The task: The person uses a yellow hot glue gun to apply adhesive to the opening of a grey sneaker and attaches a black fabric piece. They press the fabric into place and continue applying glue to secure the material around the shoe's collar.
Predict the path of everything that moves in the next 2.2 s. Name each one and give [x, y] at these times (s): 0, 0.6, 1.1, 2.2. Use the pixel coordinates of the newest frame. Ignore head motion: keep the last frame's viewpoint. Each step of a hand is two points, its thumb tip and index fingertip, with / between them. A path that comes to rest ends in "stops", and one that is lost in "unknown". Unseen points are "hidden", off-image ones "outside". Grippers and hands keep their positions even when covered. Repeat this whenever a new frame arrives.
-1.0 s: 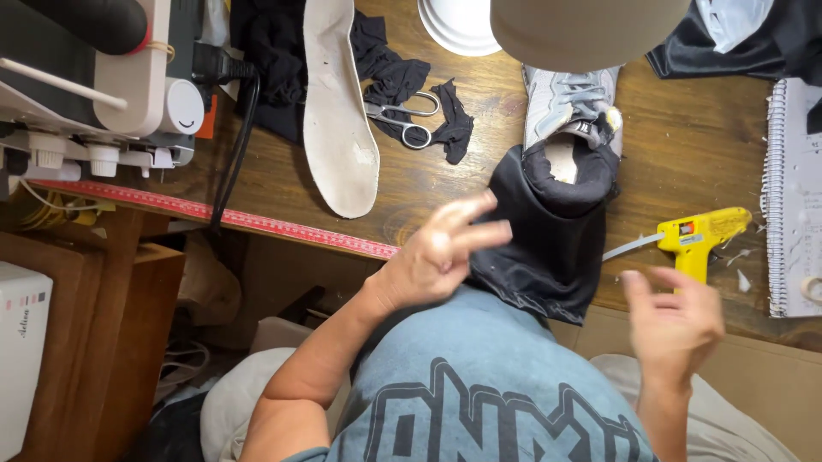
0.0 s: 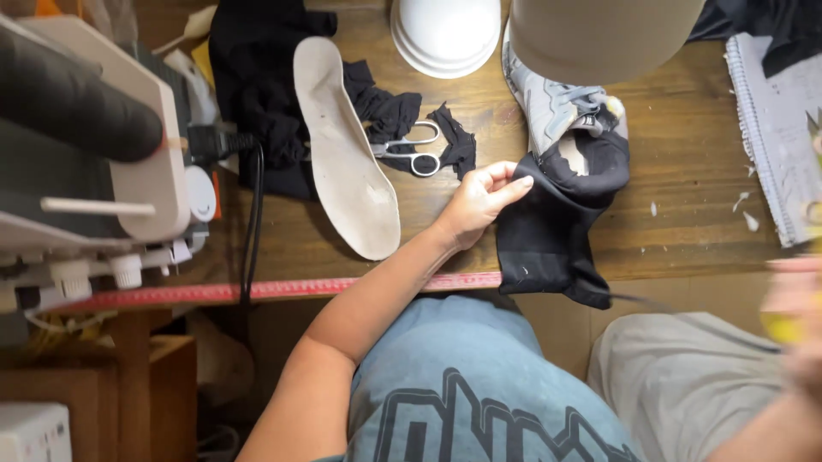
yellow hot glue gun: [796, 314] [536, 221] [526, 205] [597, 251]
black satin fabric piece: [546, 237] [519, 232] [518, 226] [531, 229]
left hand: [531, 180]/[534, 174] [531, 195]/[536, 178] [528, 205]/[539, 177] [524, 205]/[536, 176]
right hand: [733, 272]/[771, 258] [529, 235]/[548, 236] [520, 221]/[532, 230] [564, 253]/[571, 261]

